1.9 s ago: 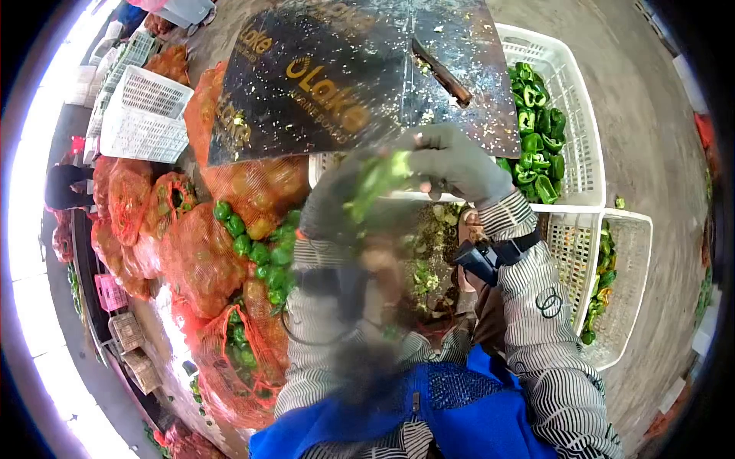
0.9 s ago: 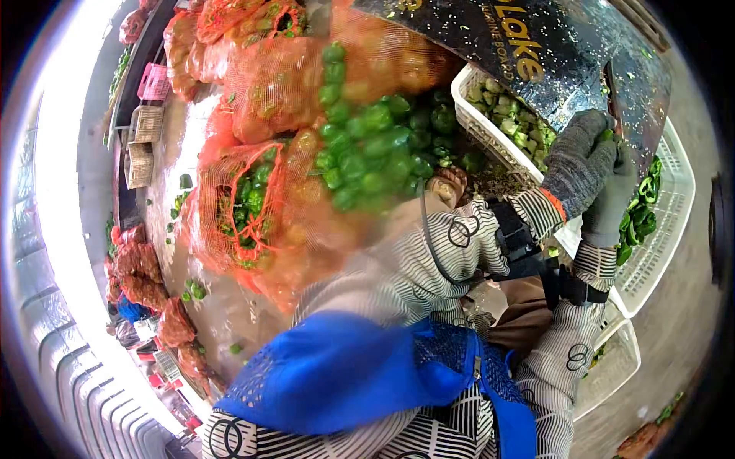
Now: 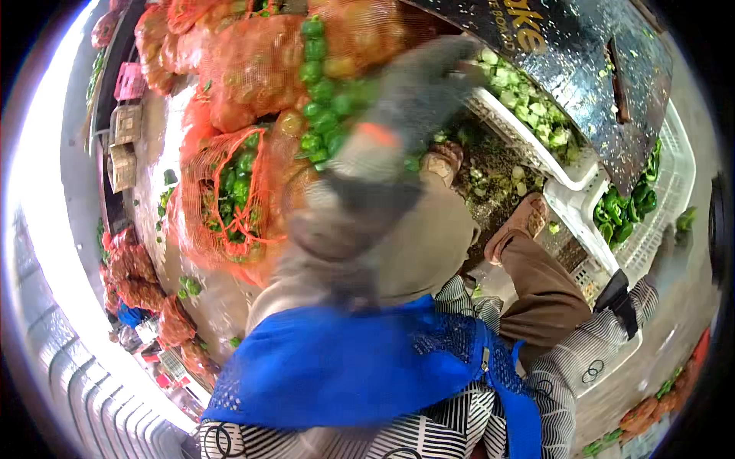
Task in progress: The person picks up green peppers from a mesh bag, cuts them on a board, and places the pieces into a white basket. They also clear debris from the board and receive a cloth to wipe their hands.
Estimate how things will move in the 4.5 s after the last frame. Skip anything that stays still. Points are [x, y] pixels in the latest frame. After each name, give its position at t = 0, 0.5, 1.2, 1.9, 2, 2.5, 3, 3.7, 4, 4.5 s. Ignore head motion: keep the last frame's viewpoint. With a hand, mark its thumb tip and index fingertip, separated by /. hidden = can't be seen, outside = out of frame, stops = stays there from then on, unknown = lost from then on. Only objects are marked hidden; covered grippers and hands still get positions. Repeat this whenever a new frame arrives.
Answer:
green bell pepper: hidden hidden hidden hidden hidden [351, 102] hidden hidden hidden outside
small round green pepper: hidden hidden hidden hidden hidden hidden hidden hidden [348, 93] outside
left hand: [479, 83]/[469, 56] [364, 146]/[342, 117] [376, 75]/[344, 49] [405, 38]/[396, 29] [369, 128]/[369, 121] [384, 87]/[373, 54] unknown
right hand: [670, 222]/[674, 207] [421, 136]/[415, 119] [393, 137]/[393, 101] [526, 86]/[528, 78] [466, 143]/[465, 130] [453, 150]/[464, 140] unknown

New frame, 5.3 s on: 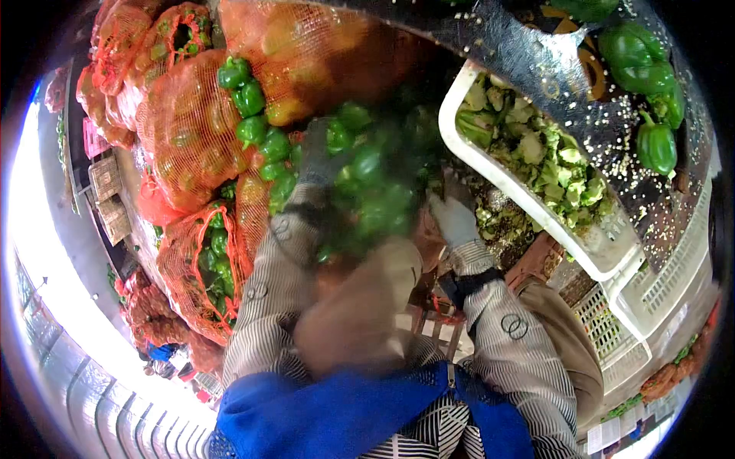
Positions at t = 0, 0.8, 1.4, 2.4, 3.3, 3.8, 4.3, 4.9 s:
wooden-handled knife: [683, 167] [683, 167] [683, 167] [683, 167] hidden [650, 238] [635, 272] hidden
small green pepper with stem: [656, 147] [656, 147] [656, 147] [656, 147] [670, 176] [647, 168] [659, 175] [662, 198]
green bell pepper: [335, 137] outside hidden outside stops
right hand: [425, 201]/[426, 182] [408, 179]/[405, 175] [408, 184]/[406, 177] unknown

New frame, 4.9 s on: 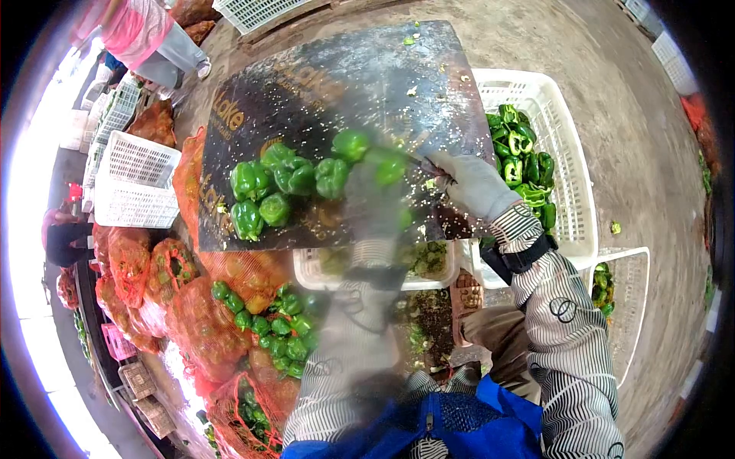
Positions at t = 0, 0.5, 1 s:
wooden-handled knife: [425, 165] [422, 180] [424, 182]
large bright green pepper: [387, 166] [393, 163] [401, 162]
left hand: [408, 191]/[383, 161] [398, 192]/[395, 168] [406, 171]/[397, 153]
right hand: [440, 175]/[428, 149] [444, 200]/[432, 168] [437, 205]/[430, 173]

